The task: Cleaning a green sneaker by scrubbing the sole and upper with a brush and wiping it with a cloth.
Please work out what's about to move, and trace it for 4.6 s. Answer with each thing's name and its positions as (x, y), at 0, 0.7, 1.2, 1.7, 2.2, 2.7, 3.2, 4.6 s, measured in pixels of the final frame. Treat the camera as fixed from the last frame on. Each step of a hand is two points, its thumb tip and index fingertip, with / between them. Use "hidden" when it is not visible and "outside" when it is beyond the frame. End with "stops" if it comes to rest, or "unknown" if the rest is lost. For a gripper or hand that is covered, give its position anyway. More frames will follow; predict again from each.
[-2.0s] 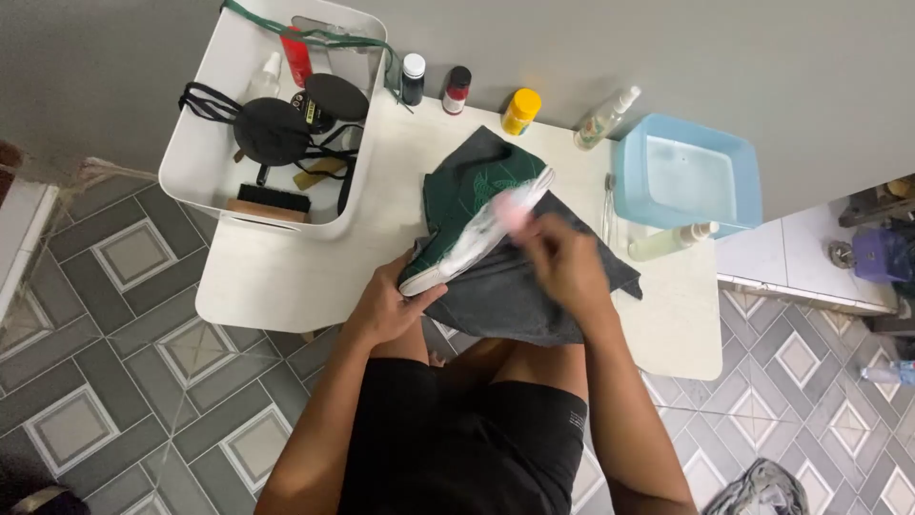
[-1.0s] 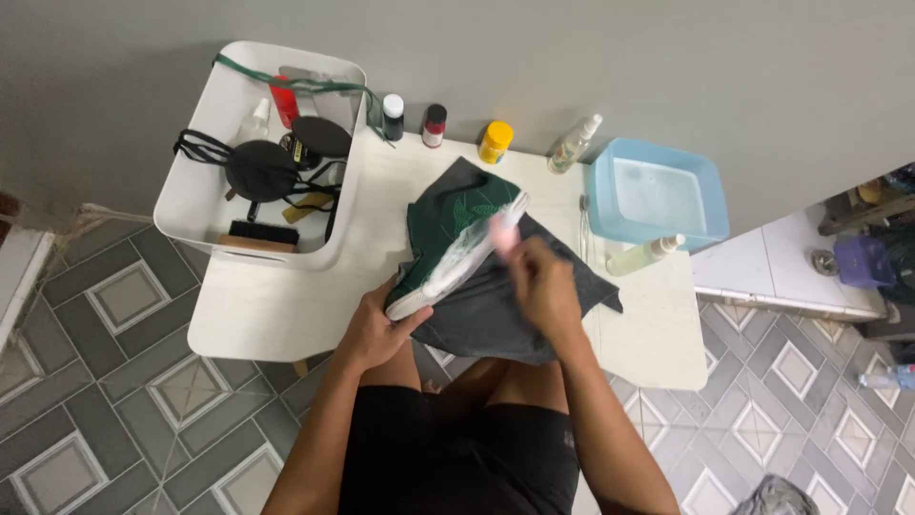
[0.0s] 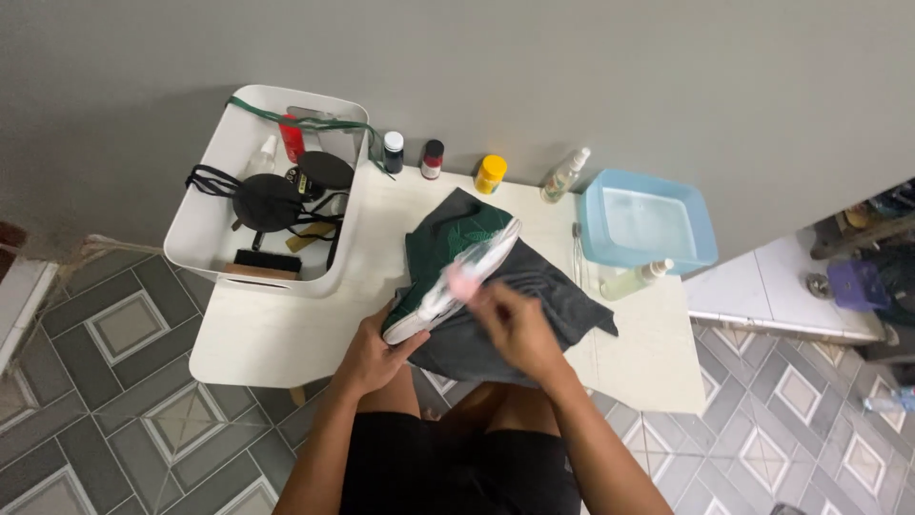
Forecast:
pink long-handled brush: (483, 305) (480, 309) (498, 290) (511, 279) (477, 321) (504, 297) (489, 302) (477, 322)
right hand: (475, 307)/(476, 311) (469, 315)/(469, 313) (494, 294)/(491, 298) (509, 281)/(506, 286) (468, 329)/(466, 329) (502, 298)/(497, 300) (482, 303)/(477, 304) (469, 330)/(468, 330)

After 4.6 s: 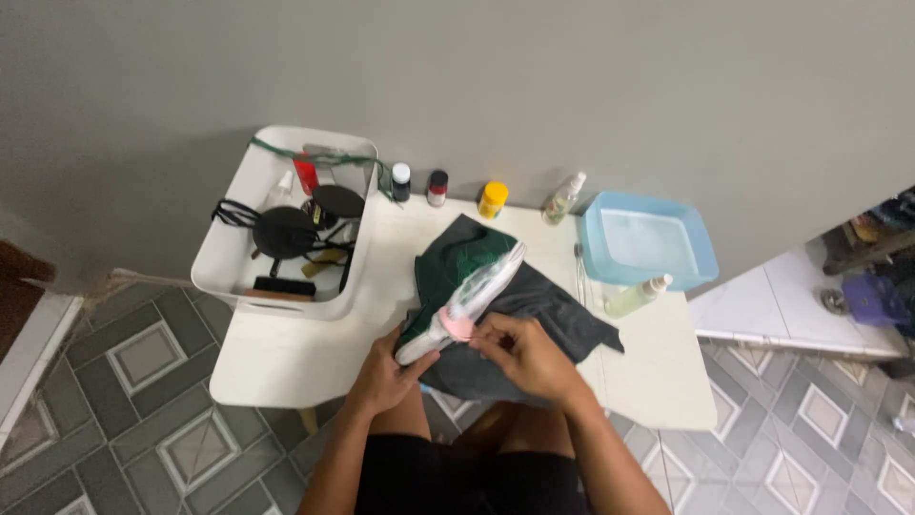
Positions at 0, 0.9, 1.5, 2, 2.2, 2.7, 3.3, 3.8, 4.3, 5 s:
pink long-handled brush: (483, 339) (491, 338) (496, 318) (520, 300) (486, 333) (525, 292) (520, 294) (509, 312) (487, 339) (482, 338)
right hand: (476, 347)/(474, 347) (481, 342)/(478, 342) (485, 316)/(483, 317) (515, 302)/(513, 302) (476, 334)/(475, 338) (524, 291)/(524, 295) (520, 297)/(514, 297) (499, 308)/(494, 310) (476, 341)/(477, 345) (472, 341)/(472, 344)

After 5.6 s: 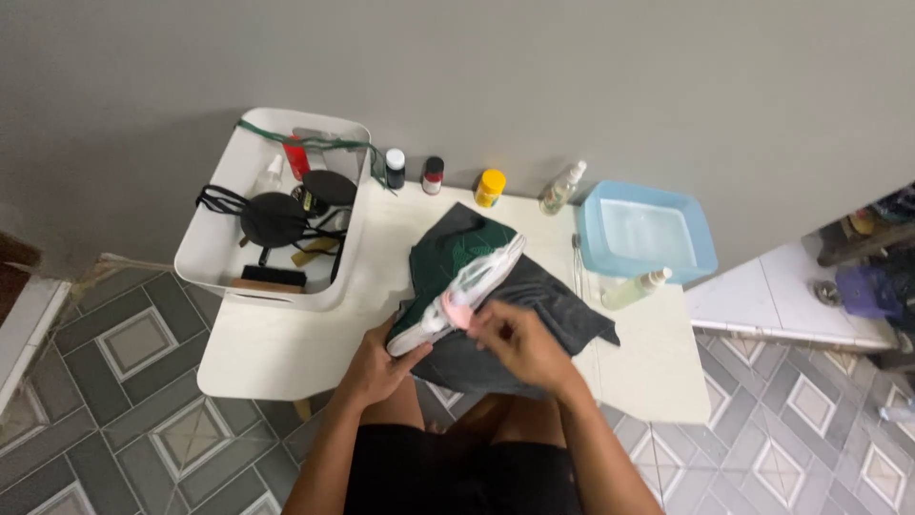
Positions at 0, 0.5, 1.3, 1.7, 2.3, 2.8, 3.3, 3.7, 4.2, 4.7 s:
pink long-handled brush: (480, 326) (502, 302) (487, 317) (486, 320) (506, 304) (485, 320) (485, 315) (484, 320) (480, 330) (514, 295)
right hand: (475, 336)/(474, 333) (498, 307)/(491, 307) (482, 320)/(479, 323) (482, 330)/(477, 334) (504, 307)/(500, 309) (479, 325)/(478, 325) (476, 320)/(479, 320) (478, 319)/(475, 322) (473, 339)/(474, 336) (506, 295)/(512, 300)

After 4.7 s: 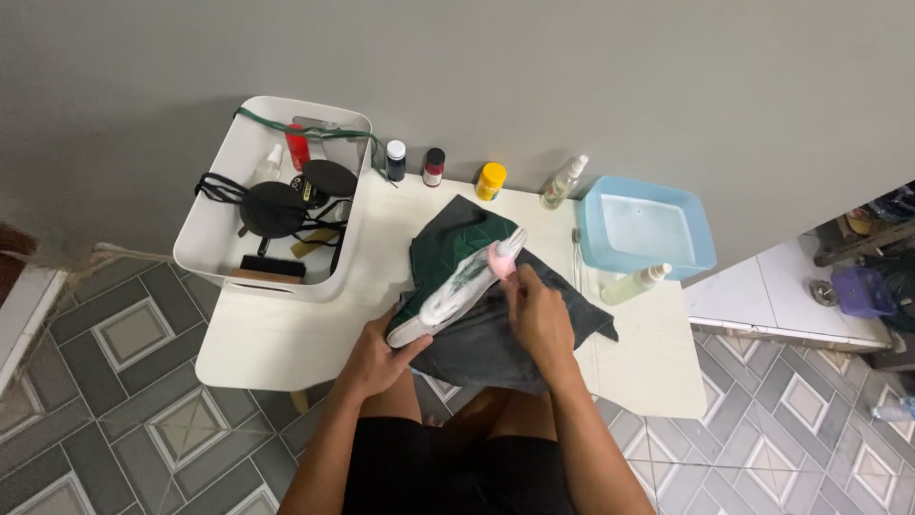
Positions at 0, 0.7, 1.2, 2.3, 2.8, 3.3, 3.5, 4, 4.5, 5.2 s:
pink long-handled brush: (513, 286) (480, 312) (500, 300) (489, 309) (500, 302) (500, 292) (491, 309) (508, 293) (494, 302) (510, 297)
right hand: (506, 286)/(511, 291) (474, 321)/(471, 322) (488, 304)/(486, 301) (480, 316)/(481, 314) (497, 305)/(494, 305) (492, 291)/(491, 290) (479, 314)/(481, 312) (503, 294)/(501, 293) (486, 307)/(482, 302) (500, 296)/(507, 300)

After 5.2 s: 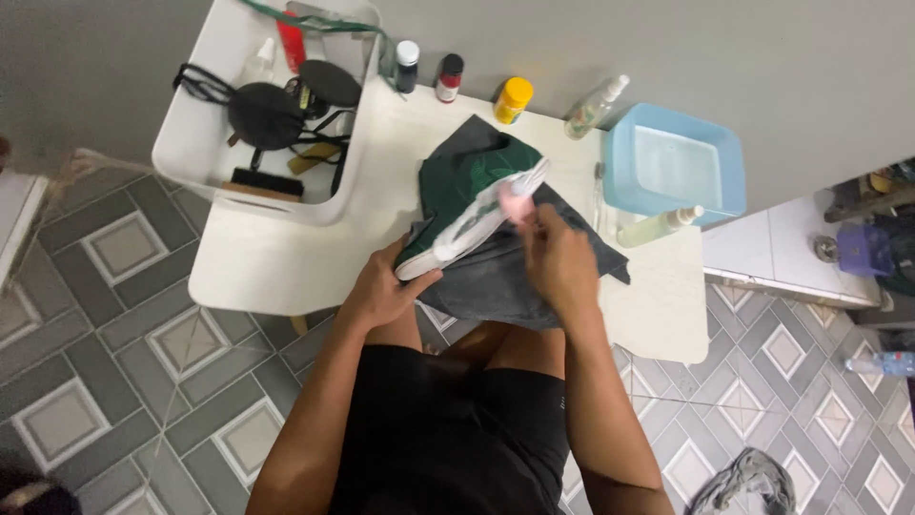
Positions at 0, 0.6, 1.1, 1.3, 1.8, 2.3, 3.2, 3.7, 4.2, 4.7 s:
pink long-handled brush: (530, 230) (548, 206) (492, 257) (499, 244) (549, 208) (620, 253) (708, 237) (697, 240) (694, 255) (690, 262)
dark gray cloth: (503, 267) (503, 267) (503, 267) (503, 267) (503, 267) (503, 267) (503, 267) (503, 267) (503, 267) (523, 249)
right hand: (520, 229)/(527, 234) (544, 206)/(545, 205) (493, 267)/(489, 268) (503, 248)/(497, 245) (550, 208)/(547, 209) (618, 267)/(622, 237) (697, 253)/(721, 244) (702, 272)/(701, 264) (681, 289)/(705, 277) (584, 260)/(586, 264)

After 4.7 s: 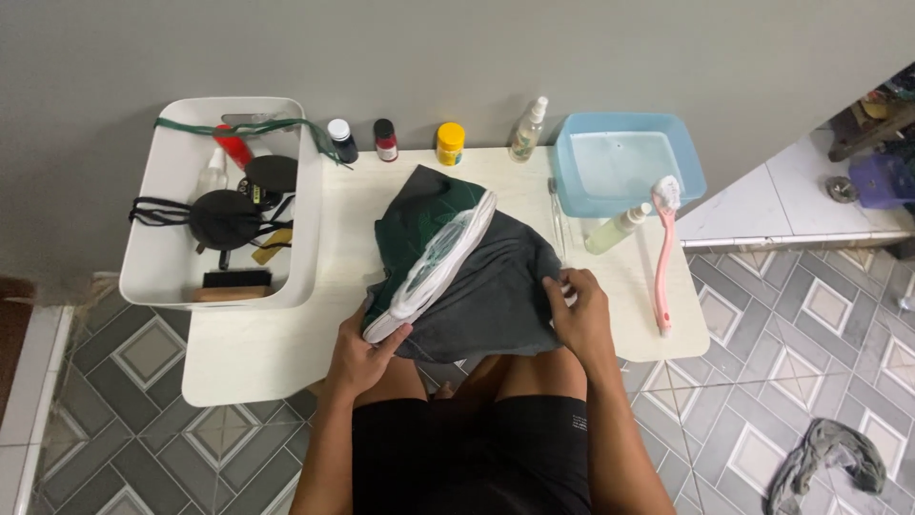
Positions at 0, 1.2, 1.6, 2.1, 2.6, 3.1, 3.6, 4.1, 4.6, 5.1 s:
green sneaker with white sole: (425, 260) (420, 261) (428, 253) (426, 253) (423, 247) (417, 244) (418, 241) (417, 245) (422, 245) (424, 242)
dark gray cloth: (485, 285) (450, 287) (459, 280) (467, 281) (443, 279) (417, 258) (427, 263) (431, 254) (432, 262) (438, 256)
right hand: (548, 281)/(553, 283) (476, 273)/(458, 230) (472, 333)/(505, 293) (466, 341)/(474, 339) (486, 320)/(489, 324) (400, 302)/(385, 292) (407, 338)/(399, 322) (433, 309)/(423, 304) (426, 338)/(401, 324) (442, 320)/(418, 294)

